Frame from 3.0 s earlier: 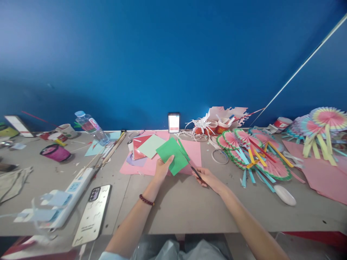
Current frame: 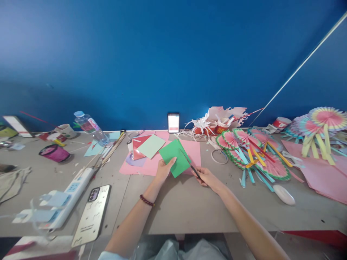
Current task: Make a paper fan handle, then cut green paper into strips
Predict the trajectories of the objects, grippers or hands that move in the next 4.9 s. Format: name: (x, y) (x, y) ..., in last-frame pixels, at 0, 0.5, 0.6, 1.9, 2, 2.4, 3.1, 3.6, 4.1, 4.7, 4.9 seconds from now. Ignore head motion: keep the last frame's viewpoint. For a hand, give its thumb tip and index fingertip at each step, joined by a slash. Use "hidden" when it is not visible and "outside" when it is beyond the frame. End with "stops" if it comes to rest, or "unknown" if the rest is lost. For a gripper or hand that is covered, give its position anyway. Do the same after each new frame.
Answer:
green paper sheet: (175, 157) (177, 160) (177, 159) (178, 161) (178, 161) (178, 161) (178, 162) stops
left hand: (178, 158)/(176, 156) (181, 160)/(179, 159) (180, 160)/(179, 159) (182, 161)/(181, 160) (182, 161)/(181, 160) (181, 161)/(181, 160) stops

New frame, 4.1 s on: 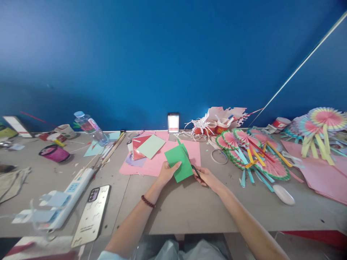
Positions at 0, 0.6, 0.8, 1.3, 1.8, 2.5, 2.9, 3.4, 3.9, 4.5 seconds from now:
green paper sheet: (179, 162) (180, 163) (180, 163) (180, 164) (180, 164) (181, 165) (171, 156) stops
left hand: (183, 162)/(182, 161) (182, 163)/(183, 161) (183, 163)/(183, 161) (183, 163)/(183, 162) (184, 164)/(184, 163) (185, 165)/(184, 163) (174, 155)/(172, 155) (168, 152)/(167, 152) stops

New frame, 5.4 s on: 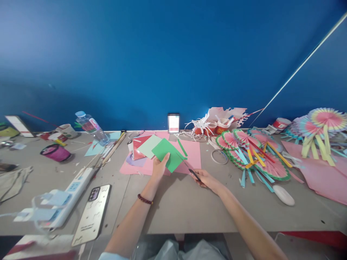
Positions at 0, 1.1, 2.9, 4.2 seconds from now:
green paper sheet: (168, 155) (168, 155) (172, 157) (175, 159)
left hand: (171, 153)/(169, 152) (170, 153)/(168, 153) (177, 156)/(174, 156) (180, 159)/(180, 159)

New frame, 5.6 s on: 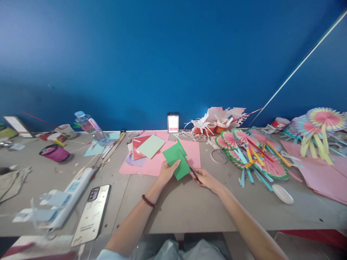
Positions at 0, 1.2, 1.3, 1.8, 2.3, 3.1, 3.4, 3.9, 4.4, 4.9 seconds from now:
green paper sheet: (176, 161) (178, 163) (178, 163) (179, 164) (180, 165) (181, 167) (170, 158) (154, 150) (165, 153) (165, 153)
black-handled scissors: (192, 170) (192, 169) (192, 169) (192, 168) (192, 167) (192, 166) (193, 166) (202, 159) (193, 167) (192, 168)
left hand: (181, 160)/(181, 161) (183, 162)/(183, 163) (184, 162)/(183, 163) (184, 164)/(184, 163) (185, 164)/(185, 165) (187, 166)/(186, 166) (173, 156)/(172, 156) (157, 149)/(157, 153) (169, 152)/(167, 152) (168, 152)/(166, 152)
right hand: (187, 172)/(192, 177) (188, 172)/(193, 176) (188, 171)/(193, 176) (188, 171)/(193, 176) (188, 171)/(192, 175) (189, 169)/(192, 174) (190, 168)/(195, 175) (201, 160)/(200, 168) (189, 171)/(194, 176) (188, 173)/(193, 177)

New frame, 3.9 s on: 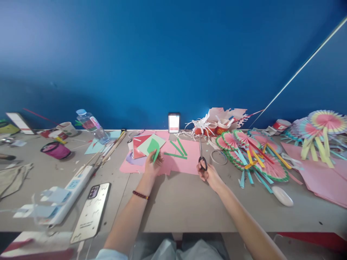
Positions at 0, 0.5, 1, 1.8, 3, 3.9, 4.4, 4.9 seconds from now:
green paper sheet: (154, 149) (166, 153) (165, 153) (181, 166) (167, 151) (169, 154) (159, 151) (168, 157)
black-handled scissors: (202, 159) (193, 167) (192, 168) (197, 163) (191, 168) (187, 172) (191, 168) (206, 161)
left hand: (157, 148)/(157, 152) (169, 151)/(167, 151) (169, 152)/(166, 151) (182, 162)/(180, 165) (171, 153)/(172, 160) (176, 155)/(175, 166) (165, 152)/(163, 159) (164, 155)/(164, 159)
right hand: (201, 160)/(200, 168) (189, 171)/(194, 176) (188, 173)/(193, 176) (192, 167)/(194, 167) (186, 171)/(187, 175) (184, 176)/(183, 178) (187, 170)/(190, 176) (204, 162)/(211, 170)

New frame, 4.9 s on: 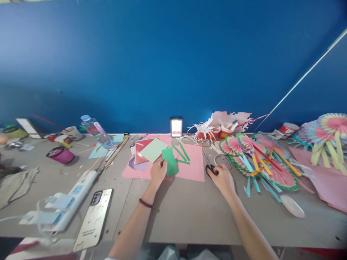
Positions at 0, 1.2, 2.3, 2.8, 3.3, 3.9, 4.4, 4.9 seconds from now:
green paper sheet: (170, 162) (156, 158) stops
green paper strip: (182, 162) (182, 162) (198, 171) (201, 168) (198, 172) (203, 169) stops
left hand: (167, 160)/(167, 164) (150, 160)/(151, 159) (197, 183)/(199, 176) (204, 176)/(206, 168) (198, 182)/(202, 173) (204, 180)/(207, 163) (206, 181)/(208, 163) (206, 181)/(209, 165)
right hand: (208, 168)/(215, 176) (209, 167)/(210, 171) (211, 169)/(213, 170) (211, 166)/(214, 170) (209, 166)/(209, 166) (209, 166)/(208, 168) stops

